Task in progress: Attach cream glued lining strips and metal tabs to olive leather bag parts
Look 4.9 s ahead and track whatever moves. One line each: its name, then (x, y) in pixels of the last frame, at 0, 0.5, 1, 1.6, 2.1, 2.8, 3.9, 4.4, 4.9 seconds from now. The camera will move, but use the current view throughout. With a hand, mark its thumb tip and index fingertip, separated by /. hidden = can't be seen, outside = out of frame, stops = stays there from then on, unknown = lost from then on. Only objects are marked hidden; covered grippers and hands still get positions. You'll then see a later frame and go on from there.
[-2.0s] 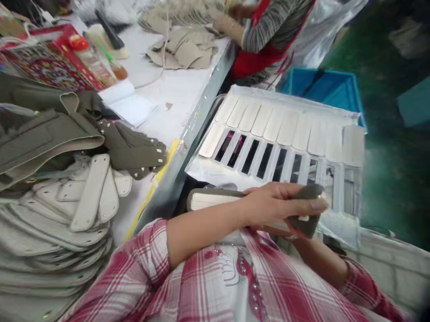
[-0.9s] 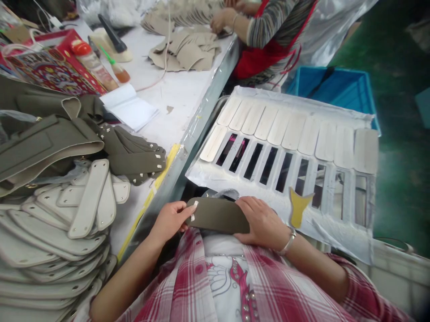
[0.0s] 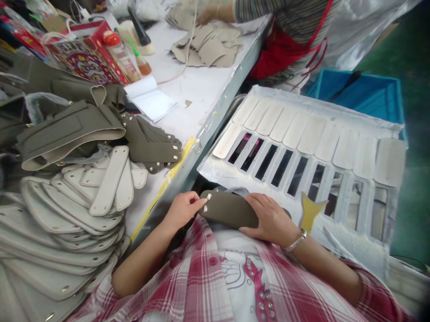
olive leather base panel with metal tabs: (236, 210) (234, 209) (233, 207) (232, 207) (229, 207) (228, 205) (234, 208) (238, 213) (252, 218)
olive leather bag with cream base lining: (235, 207) (232, 204) (232, 204) (230, 204) (227, 204) (226, 203) (233, 208) (237, 215) (252, 224)
left hand: (206, 199)/(199, 208) (205, 197)/(198, 206) (205, 196)/(198, 206) (206, 198)/(198, 206) (204, 200)/(196, 206) (204, 198)/(195, 205) (206, 198)/(208, 191) (214, 202)/(215, 182) (244, 236)/(242, 200)
right hand: (243, 226)/(244, 199) (230, 222)/(229, 196) (225, 220)/(223, 195) (225, 220)/(223, 195) (223, 220)/(223, 194) (223, 219)/(223, 193) (227, 222)/(227, 194) (240, 232)/(244, 198) (268, 242)/(270, 199)

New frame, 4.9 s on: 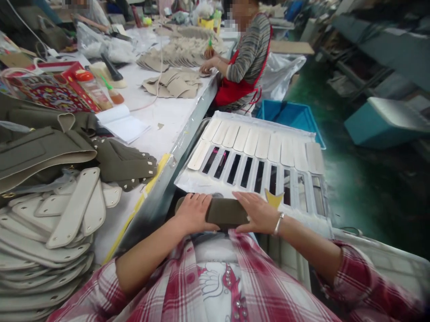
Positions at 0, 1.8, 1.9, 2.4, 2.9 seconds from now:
olive leather base panel with metal tabs: (222, 211) (211, 213) (215, 213) (218, 213) (219, 210)
olive leather bag with cream base lining: (222, 216) (210, 222) (214, 221) (217, 220) (218, 214)
left hand: (217, 229)/(212, 198) (193, 193)/(195, 187) (202, 199)/(199, 196) (223, 216)/(219, 195) (249, 226)/(243, 204)

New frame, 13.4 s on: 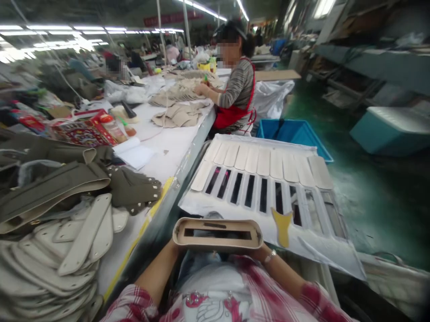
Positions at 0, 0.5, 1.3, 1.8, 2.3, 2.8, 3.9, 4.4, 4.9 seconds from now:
brown lining pouch with cream base strip: (201, 176) (201, 176) (205, 172) (197, 180) (213, 135) (214, 170) (225, 210) (218, 218) (218, 219)

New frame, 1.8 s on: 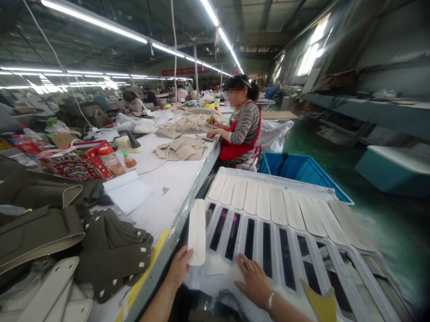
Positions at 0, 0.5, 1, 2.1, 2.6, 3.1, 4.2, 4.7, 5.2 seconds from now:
olive leather bag shell with wrapped handle: (212, 315) (212, 315) (212, 315) outside outside hidden outside outside outside
brown lining pouch with cream base strip: (197, 233) (224, 187) (237, 279) outside outside outside outside outside outside
left hand: (196, 246)/(197, 246) (202, 195)/(204, 193) (162, 231)/(202, 261) outside outside unknown
right hand: (238, 282)/(237, 258) (256, 247)/(267, 222) outside/(266, 257) outside outside outside/(218, 321) outside outside/(266, 316) outside

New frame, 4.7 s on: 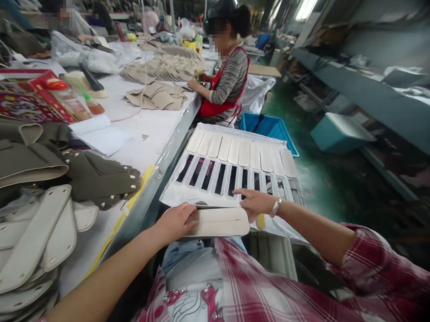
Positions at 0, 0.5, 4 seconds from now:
left hand: (196, 223)/(197, 214) (210, 232)/(228, 230) (163, 221)/(158, 229)
right hand: (234, 210)/(227, 198) (246, 223)/(234, 214) (246, 216)/(247, 230)

